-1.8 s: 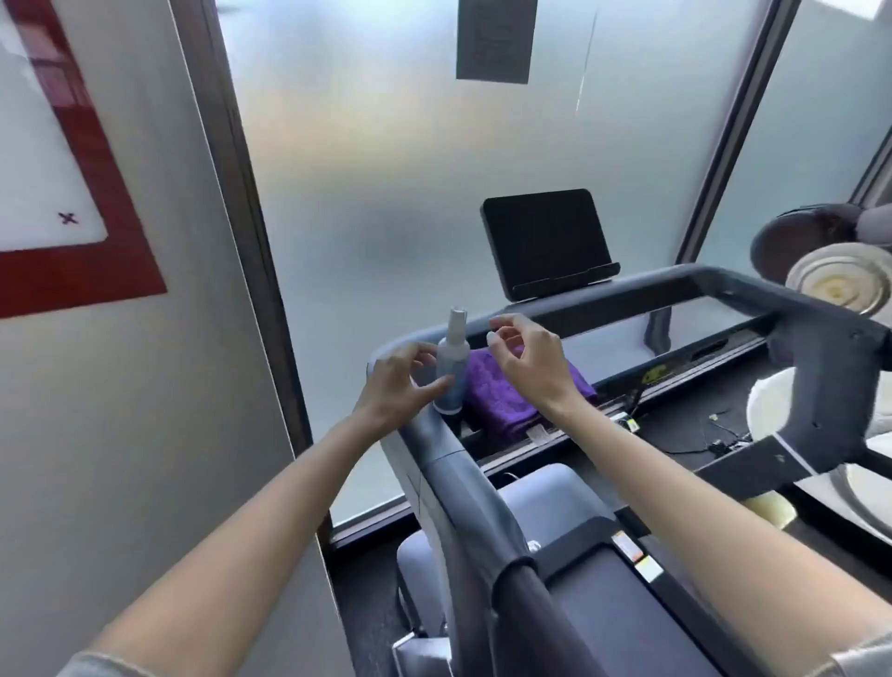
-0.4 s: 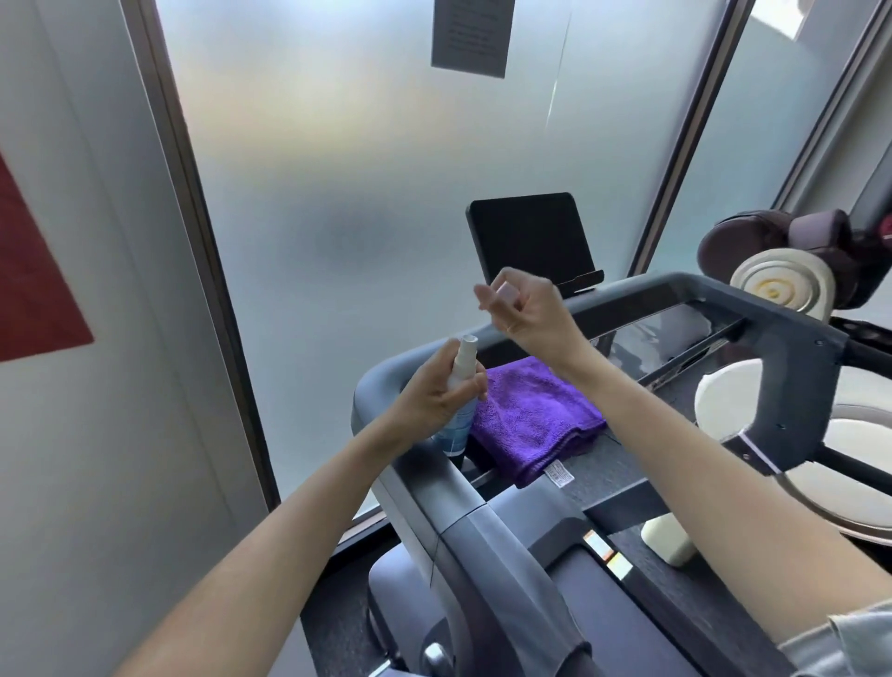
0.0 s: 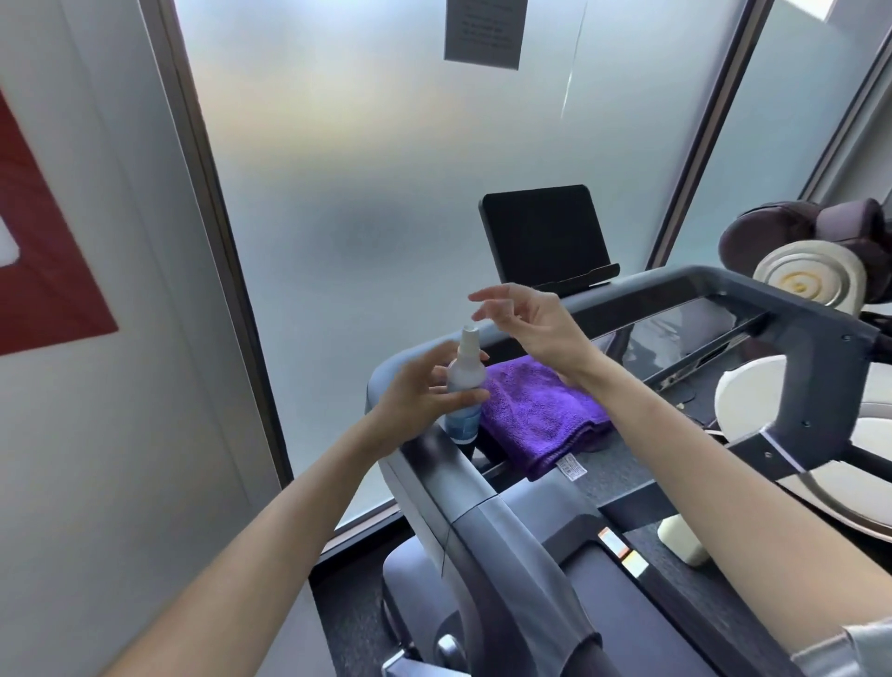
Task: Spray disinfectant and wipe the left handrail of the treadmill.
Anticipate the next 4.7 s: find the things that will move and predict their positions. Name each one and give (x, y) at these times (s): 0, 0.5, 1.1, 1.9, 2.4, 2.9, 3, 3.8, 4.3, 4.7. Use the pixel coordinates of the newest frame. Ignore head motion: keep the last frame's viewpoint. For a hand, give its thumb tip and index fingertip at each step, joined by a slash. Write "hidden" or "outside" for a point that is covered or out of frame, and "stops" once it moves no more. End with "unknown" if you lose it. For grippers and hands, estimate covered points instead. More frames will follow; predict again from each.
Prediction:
small spray bottle with blue label: (466, 387) (434, 349) (427, 356) (502, 354) (535, 340) (549, 332) (566, 332) (606, 359) (685, 367) (758, 484)
clear plastic bottle cap: (502, 307) (481, 353) (459, 404) (458, 416) stops
purple microfiber cloth: (539, 412) (539, 412) (539, 412) (539, 412) (539, 412) (539, 412) (539, 412) (537, 406) (581, 334) (600, 471)
left hand: (484, 397)/(481, 359) (458, 341)/(446, 303) (452, 352)/(443, 313) (520, 372)/(476, 303) (557, 361)/(503, 299) (549, 377)/(514, 317) (521, 372)/(505, 325) (541, 386)/(518, 364) (573, 297)/(552, 291) (600, 404)/(572, 410)
right hand: (485, 306)/(471, 303) (466, 387)/(479, 377) (455, 425)/(451, 396) (500, 323)/(502, 311) (523, 327)/(556, 256) (527, 324)/(565, 255) (546, 320)/(585, 254) (581, 348)/(620, 281) (651, 336)/(707, 274) (695, 465)/(755, 357)

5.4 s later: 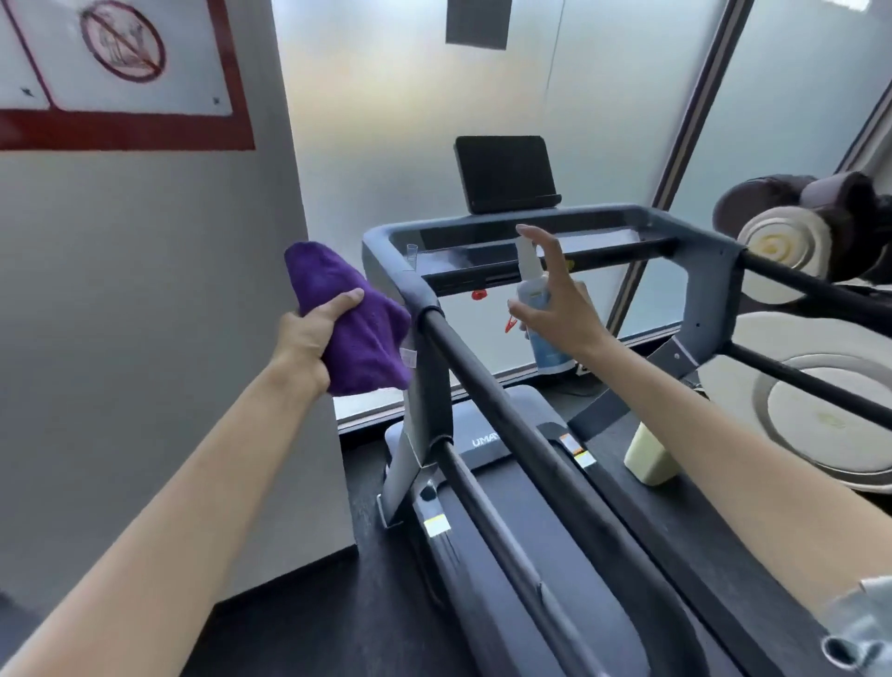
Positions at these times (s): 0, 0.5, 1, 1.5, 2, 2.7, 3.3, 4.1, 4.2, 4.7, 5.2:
small spray bottle with blue label: (541, 310) (556, 351) (528, 334) (523, 330) (526, 326) (525, 318) (551, 339) (619, 395) (621, 397) (668, 454) (660, 446)
purple microfiber cloth: (351, 321) (416, 402) (428, 382) (419, 380) (412, 381) (415, 372) (420, 398) (437, 447) (444, 448) (465, 464) (477, 460)
left hand: (370, 289)/(351, 298) (419, 366)/(395, 371) (427, 352)/(405, 353) (419, 349)/(394, 352) (416, 350)/(390, 354) (418, 343)/(395, 346) (421, 367)/(394, 370) (433, 409)/(403, 413) (437, 410)/(409, 414) (462, 426)/(431, 425) (467, 419)/(442, 419)
right hand: (513, 301)/(520, 231) (528, 344)/(524, 286) (504, 329)/(493, 285) (501, 324)/(494, 279) (496, 314)/(500, 266) (508, 317)/(497, 274) (535, 341)/(525, 296) (591, 392)/(590, 341) (592, 396)/(592, 342) (632, 449)/(623, 402) (626, 444)/(620, 388)

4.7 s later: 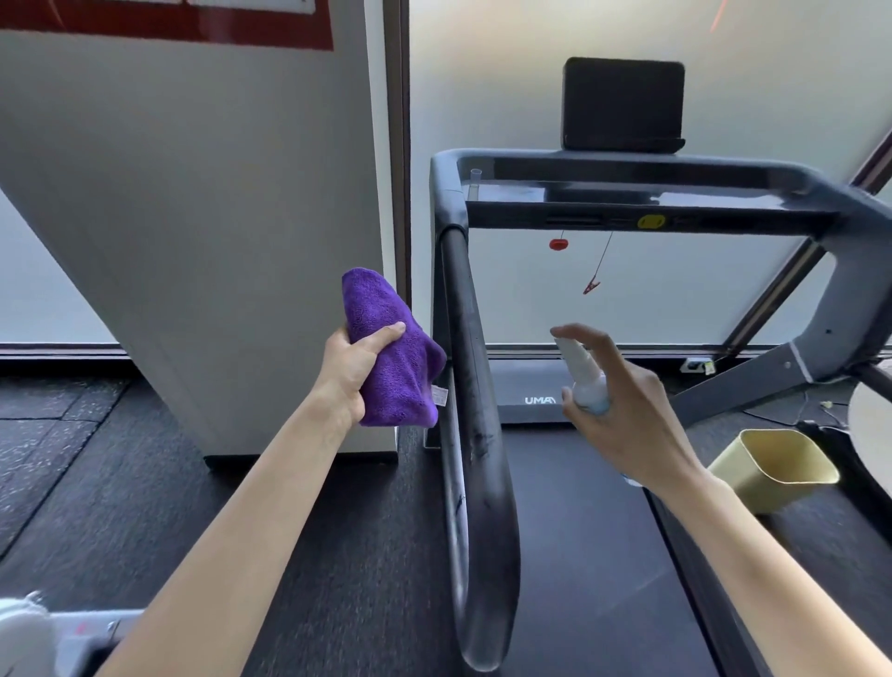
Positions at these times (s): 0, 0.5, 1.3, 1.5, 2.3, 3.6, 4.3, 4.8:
small spray bottle with blue label: (595, 402) (594, 395) (581, 343) (567, 326) (552, 315) (578, 378) (623, 487) (601, 550)
purple microfiber cloth: (393, 352) (398, 348) (465, 310) (460, 274) (460, 268) (479, 405) (481, 473) (480, 421)
left hand: (407, 321)/(389, 318) (408, 314)/(395, 312) (483, 282)/(476, 273) (477, 248)/(466, 241) (476, 232)/(460, 238) (509, 374)/(491, 354) (522, 447)/(507, 411) (511, 395)/(488, 365)
right hand: (567, 391)/(557, 332) (566, 386)/(564, 320) (551, 338)/(556, 278) (541, 324)/(544, 263) (530, 309)/(536, 251) (548, 364)/(562, 305) (591, 456)/(611, 393) (570, 513)/(588, 441)

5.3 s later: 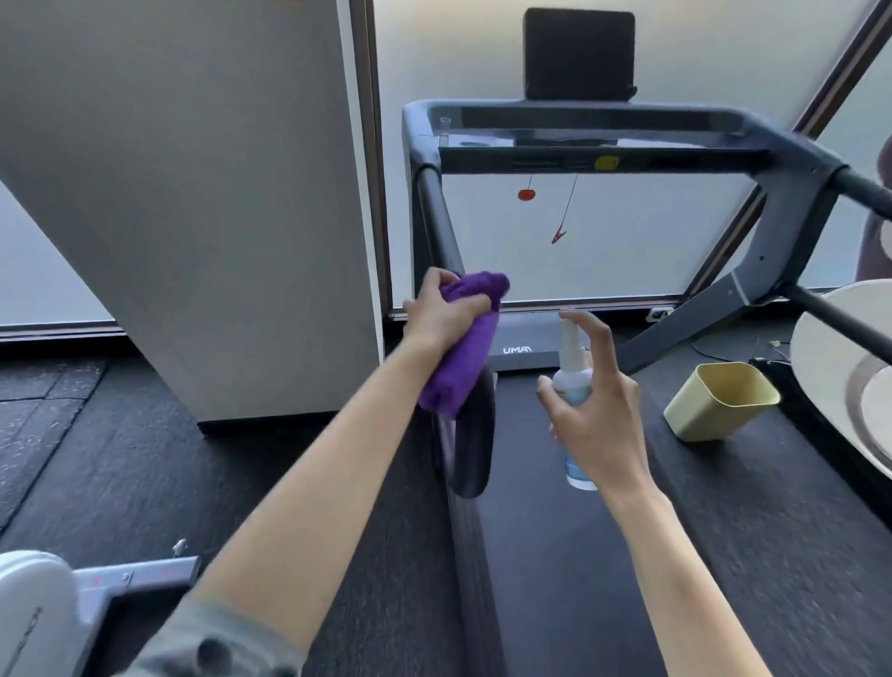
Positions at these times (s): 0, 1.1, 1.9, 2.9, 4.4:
small spray bottle with blue label: (574, 395) (592, 469) (586, 463) (586, 443) (553, 343)
purple microfiber cloth: (463, 339) (398, 430) (471, 419) (465, 380) (451, 337)
left hand: (487, 301)/(463, 285) (392, 371)/(382, 371) (501, 388)/(457, 365) (497, 336)/(455, 321) (486, 293)/(433, 286)
right hand: (548, 379)/(560, 313) (567, 456)/(586, 398) (561, 449)/(576, 395) (559, 429)/(576, 372) (526, 333)/(536, 279)

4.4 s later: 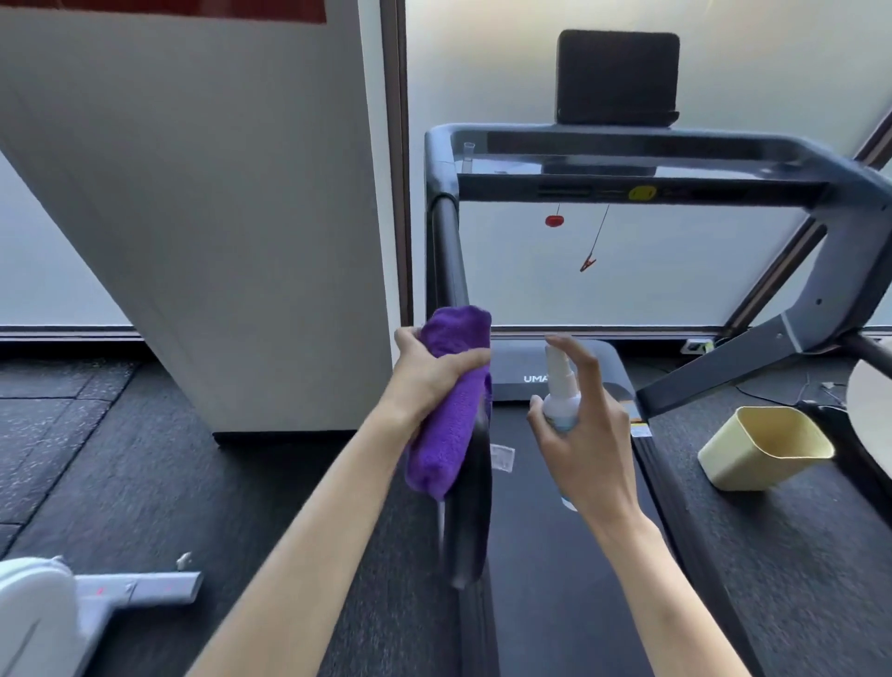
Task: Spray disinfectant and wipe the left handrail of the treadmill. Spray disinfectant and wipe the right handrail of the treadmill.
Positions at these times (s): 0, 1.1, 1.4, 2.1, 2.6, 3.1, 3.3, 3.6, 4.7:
small spray bottle with blue label: (564, 416) (502, 282) (510, 255) (478, 211) (375, 342) (411, 379) (413, 377) (407, 394) (388, 473)
purple microfiber cloth: (450, 395) (454, 277) (459, 264) (428, 262) (376, 279) (373, 296) (375, 303) (373, 306) (376, 346)
left hand: (491, 349)/(435, 334) (471, 232)/(432, 229) (465, 216)/(435, 218) (449, 211)/(439, 222) (405, 249)/(409, 252) (398, 268)/(408, 276) (402, 274)/(411, 280) (404, 282)/(408, 283) (409, 321)/(417, 321)
right hand: (534, 398)/(548, 341) (488, 277)/(491, 216) (490, 254)/(497, 198) (469, 207)/(479, 157) (386, 334)/(413, 305) (417, 372)/(447, 352) (419, 372)/(451, 351) (414, 385)/(449, 366) (392, 474)/(433, 454)

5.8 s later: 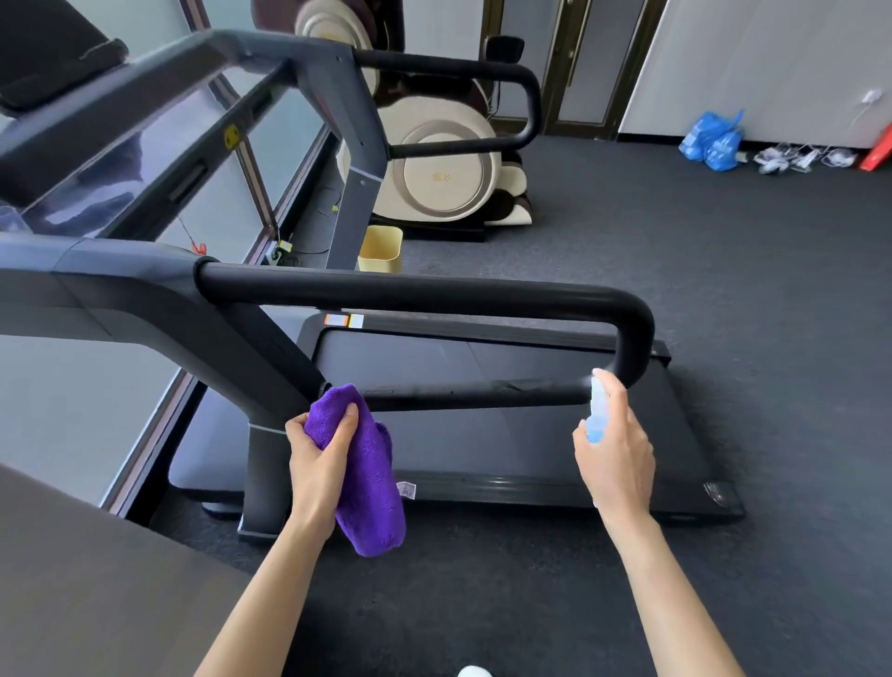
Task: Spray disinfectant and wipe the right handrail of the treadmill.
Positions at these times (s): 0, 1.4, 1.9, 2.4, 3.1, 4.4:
small spray bottle with blue label: (598, 433) (534, 422) (521, 419) (536, 427) (526, 419) (606, 444)
purple microfiber cloth: (360, 469) (378, 412) (369, 397) (377, 394) (430, 398) (508, 394)
left hand: (353, 406)/(326, 412) (395, 394)/(372, 384) (379, 402)/(358, 346) (404, 402)/(397, 369) (466, 371)/(446, 376) (551, 367)/(532, 379)
right hand: (590, 428)/(597, 376) (518, 419)/(524, 365) (505, 415)/(511, 362) (520, 422)/(529, 369) (509, 414)/(517, 362) (587, 437)/(603, 385)

